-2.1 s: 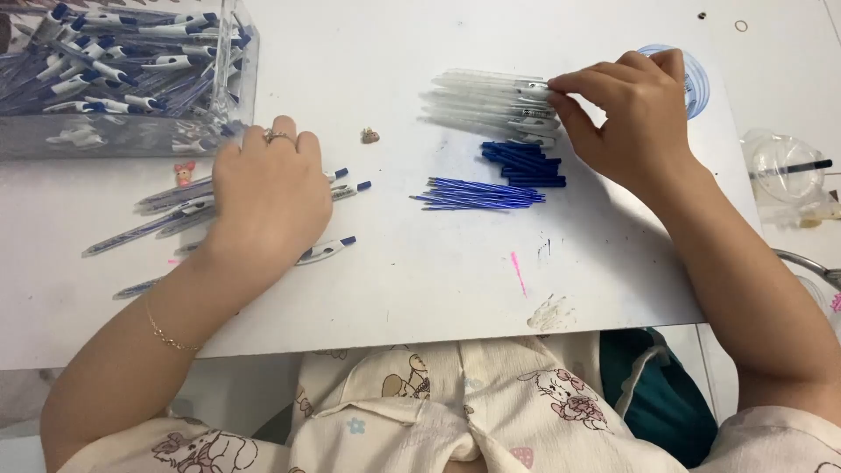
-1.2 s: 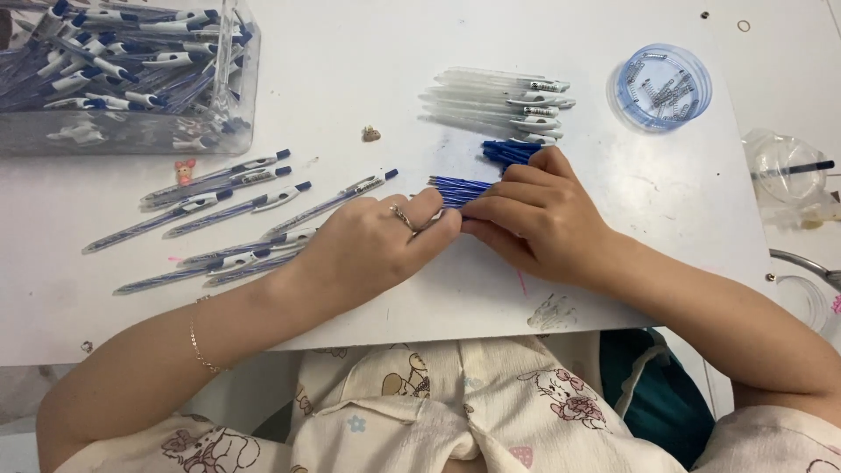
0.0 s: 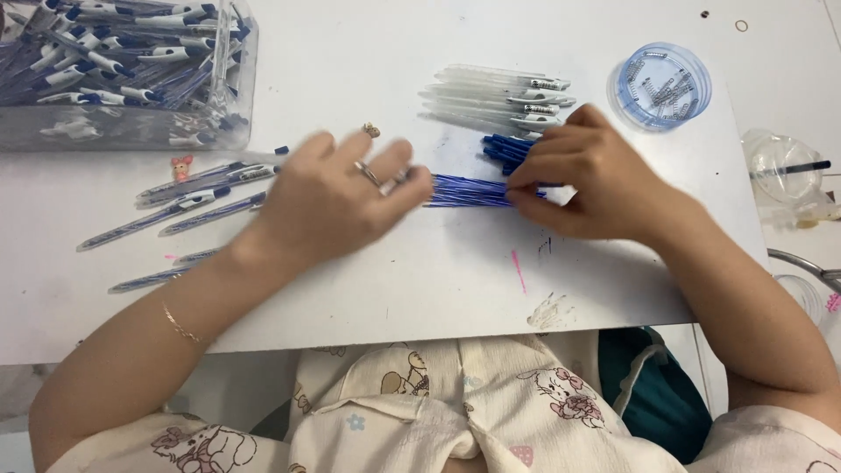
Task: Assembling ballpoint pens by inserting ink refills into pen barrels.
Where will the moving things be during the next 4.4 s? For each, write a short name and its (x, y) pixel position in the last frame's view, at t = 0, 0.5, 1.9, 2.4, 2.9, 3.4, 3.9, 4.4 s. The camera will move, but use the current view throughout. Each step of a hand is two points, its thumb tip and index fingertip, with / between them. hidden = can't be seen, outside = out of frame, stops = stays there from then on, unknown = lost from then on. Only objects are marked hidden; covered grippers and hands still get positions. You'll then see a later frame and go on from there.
clear pen with white clip: (348, 171) (322, 168) (494, 178) (509, 90) hidden hidden hidden hidden
clear pen with white clip: (329, 202) (329, 202) (329, 202) (329, 202) (329, 202) (332, 202) (334, 202) (350, 160)
bunch of blue ink refills: (473, 192) (473, 192) (473, 192) (489, 198) (465, 219) (459, 218) (465, 214) (465, 214)
pile of clear pen barrels: (499, 99) (499, 99) (499, 99) (499, 99) (471, 93) (473, 90) (489, 78) (489, 78)
short blue pen plunger: (391, 171) (391, 171) (391, 171) (391, 171) (391, 171) (391, 174) (391, 176) (405, 140)
left hand: (405, 151)/(412, 175) (410, 163)/(425, 188) (459, 187)/(459, 199) (438, 206)/(469, 188) (404, 214)/(442, 204) (423, 225)/(428, 180) (361, 199)/(346, 183) (371, 158)/(361, 151)
right hand: (511, 195)/(512, 197) (501, 202)/(490, 171) (492, 172)/(491, 168) (543, 92)/(547, 90) (489, 109)/(454, 80) (477, 97)/(439, 53) (525, 59)/(488, 24) (552, 82)/(535, 57)

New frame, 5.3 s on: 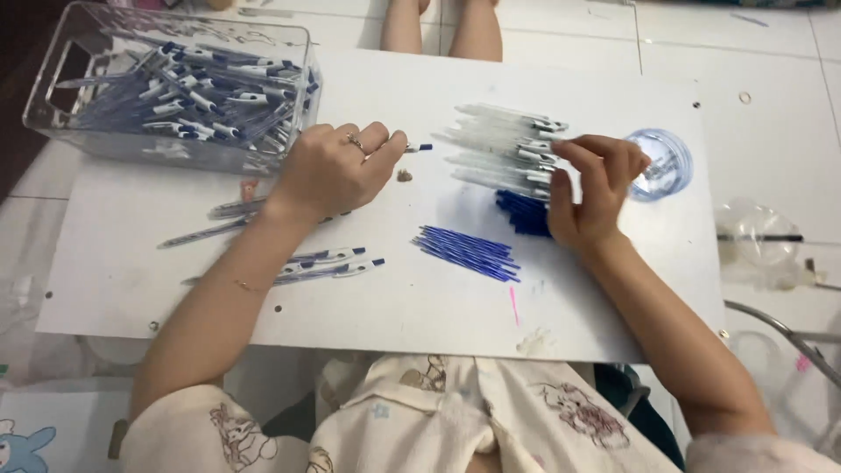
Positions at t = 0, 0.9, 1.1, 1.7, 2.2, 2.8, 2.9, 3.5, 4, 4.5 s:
clear pen with white clip: (374, 152) (445, 144) (408, 137) (409, 169) (405, 168) (427, 184) (417, 178) (389, 145) (424, 162) (462, 166)
short blue pen plunger: (424, 147) (526, 141) (552, 139) (647, 110) (536, 170) hidden hidden hidden hidden hidden
left hand: (385, 146)/(397, 141) (492, 145)/(524, 131) (467, 142)/(475, 135) (472, 165)/(454, 204) (454, 159)/(462, 193) (499, 200)/(481, 213) (492, 193)/(472, 205) (476, 180)/(458, 188) (497, 180)/(494, 191) (495, 177)/(518, 183)
right hand: (556, 172)/(551, 144) (523, 153)/(530, 145) (576, 128)/(589, 131) (680, 113)/(687, 139) (561, 174)/(566, 175) (506, 215)/(502, 215) (510, 212)/(509, 215) (510, 211)/(506, 211) (533, 165)/(511, 161) (550, 163)/(540, 136)

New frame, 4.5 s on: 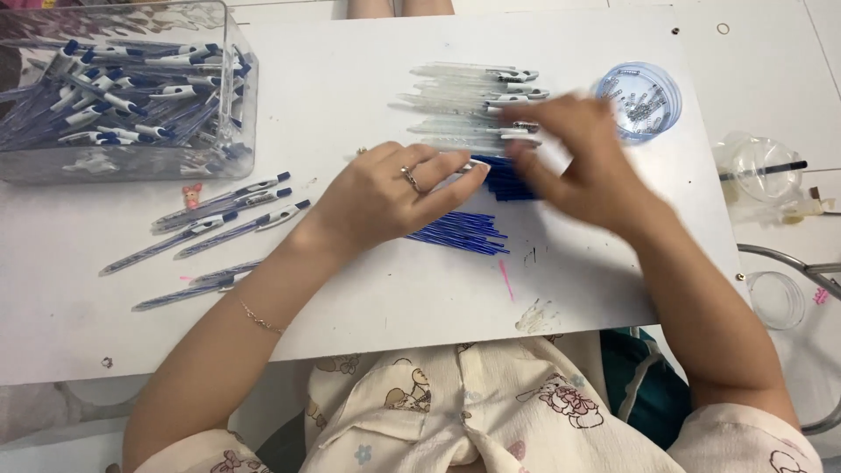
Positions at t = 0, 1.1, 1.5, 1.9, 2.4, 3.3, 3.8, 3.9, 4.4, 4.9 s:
clear pen with white clip: hidden (372, 223) (381, 216) (343, 203) (366, 203) (328, 184) (392, 173) (377, 163) (307, 126) (381, 166)
short blue pen plunger: hidden hidden (449, 203) (429, 190) (450, 192) (458, 159) (435, 198) (431, 205) stops
left hand: (455, 169)/(478, 172) (420, 220)/(430, 203) (433, 215)/(431, 201) (390, 182)/(409, 181) (408, 189)/(429, 193) (371, 165)/(416, 164) (440, 183)/(462, 184) (434, 178)/(456, 177) (395, 131)/(409, 154) (456, 188)/(453, 198)
right hand: (510, 147)/(497, 121) (446, 220)/(440, 210) (449, 206)/(451, 203) (470, 177)/(471, 184) (456, 188)/(460, 187) (486, 150)/(481, 150) (466, 187)/(464, 182) (468, 185)/(470, 187) (476, 243)/(497, 231) (470, 199)/(463, 205)

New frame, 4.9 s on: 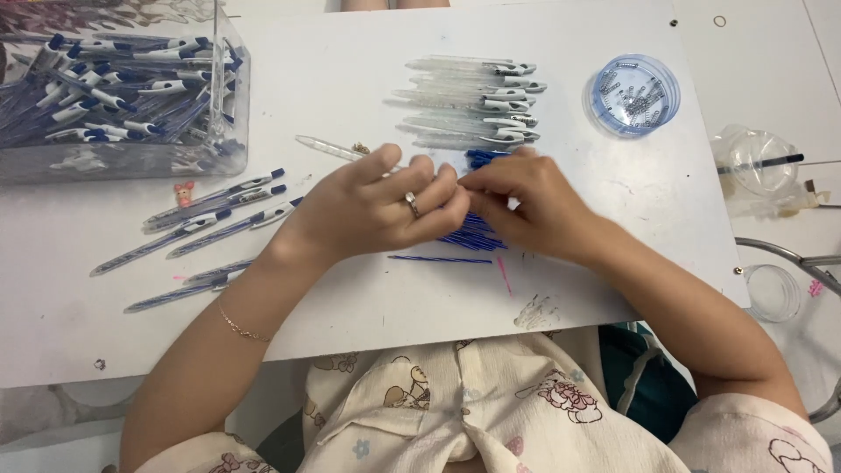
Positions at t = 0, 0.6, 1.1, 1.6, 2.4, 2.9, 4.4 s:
clear pen with white clip: (374, 162) (391, 157) hidden hidden hidden hidden hidden
clear pen with white clip: (215, 196) (215, 196) (215, 196) (214, 196) (366, 168) (379, 187) (370, 168)
short blue pen plunger: (277, 172) (277, 172) hidden hidden (430, 166) hidden hidden
left hand: (452, 184)/(449, 194) (446, 165)/(458, 177) (340, 183)/(342, 160) (256, 194)/(262, 174) (420, 180)/(421, 164) (446, 185)/(436, 181) (452, 183)/(452, 191)
right hand: (466, 194)/(459, 201) (518, 145)/(520, 89) (516, 108)/(506, 103) (503, 125)/(495, 120) (452, 196)/(448, 170) (459, 182)/(453, 180) (460, 194)/(456, 191)

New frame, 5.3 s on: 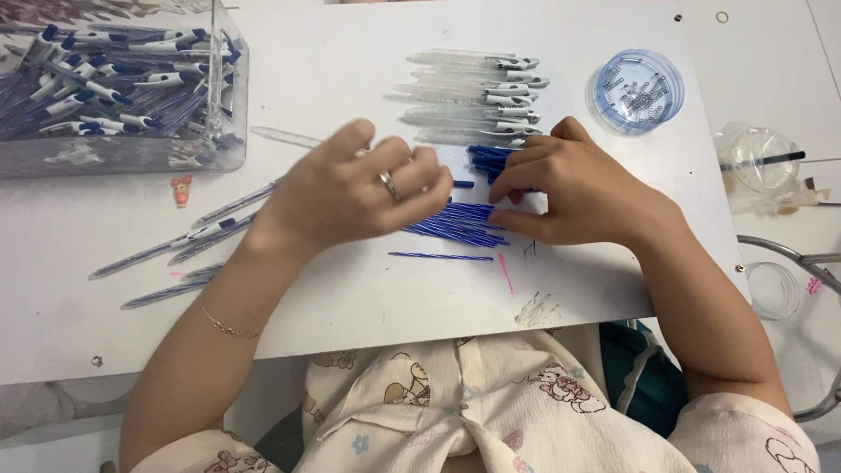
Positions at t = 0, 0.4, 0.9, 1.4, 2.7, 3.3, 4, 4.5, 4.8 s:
clear pen with white clip: (335, 148) (388, 170) (365, 136) (409, 157) hidden hidden hidden hidden hidden
clear pen with white clip: (238, 264) (238, 264) (238, 264) (238, 264) (238, 264) (238, 264) (332, 214) (387, 211) (367, 192)
short blue pen plunger: hidden hidden hidden hidden hidden hidden (390, 196) (454, 196) (453, 178)
left hand: (423, 154)/(437, 173) (476, 197)/(466, 213) (421, 131)/(440, 151) (446, 161)/(454, 169) (397, 177)/(404, 184) (390, 177)/(420, 164) (383, 200)/(390, 202) (440, 197)/(438, 199) (427, 184)/(446, 186)
right hand: (490, 223)/(492, 210) (473, 169)/(434, 197) (643, 81)/(635, 61) (466, 182)/(464, 167) (493, 145)/(492, 142) (465, 203)/(465, 203) (466, 200)/(459, 182) (457, 194)/(462, 190) (468, 173)/(473, 173)

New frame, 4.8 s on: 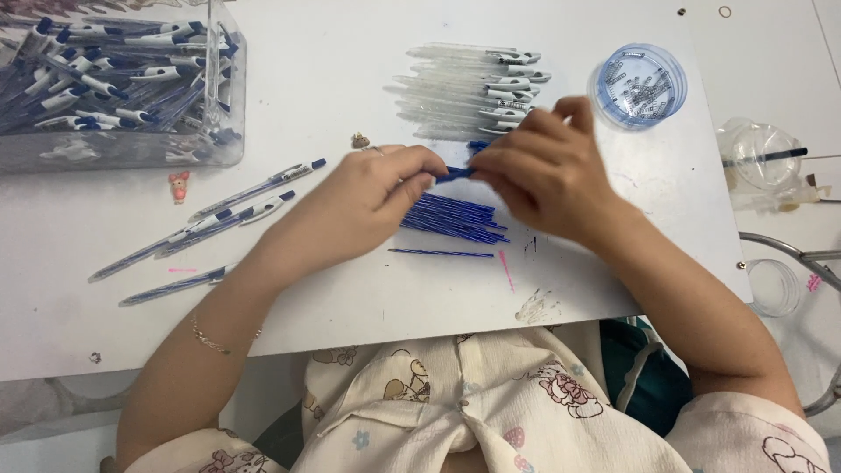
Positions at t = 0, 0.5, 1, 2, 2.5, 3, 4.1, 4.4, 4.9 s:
clear pen with white clip: (368, 187) (335, 150) (354, 159) (385, 184) (362, 158) (415, 145) hidden hidden hidden
clear pen with white clip: (258, 189) (258, 189) (258, 189) (258, 189) (258, 189) (258, 189) (373, 164) (361, 161) (326, 135)
short blue pen plunger: (453, 173) (450, 155) hidden hidden hidden hidden hidden hidden hidden
short blue pen plunger: (318, 163) (318, 163) (318, 163) (318, 163) (318, 163) hidden hidden (473, 142) (450, 151)
left hand: (427, 180)/(447, 181) (421, 149)/(416, 157) (449, 170)/(426, 190) (471, 190)/(458, 214) (450, 164)/(438, 183) (414, 153)/(429, 168) (408, 164)/(440, 146) (391, 149)/(450, 133) (384, 123)/(415, 129)
right hand: (469, 169)/(474, 168) (464, 155)/(471, 142) (458, 188)/(455, 191) (470, 174)/(448, 229) (638, 83)/(652, 83) (473, 149)/(468, 136) (479, 159)/(468, 151) (490, 142)/(497, 144) (468, 146)/(464, 130)

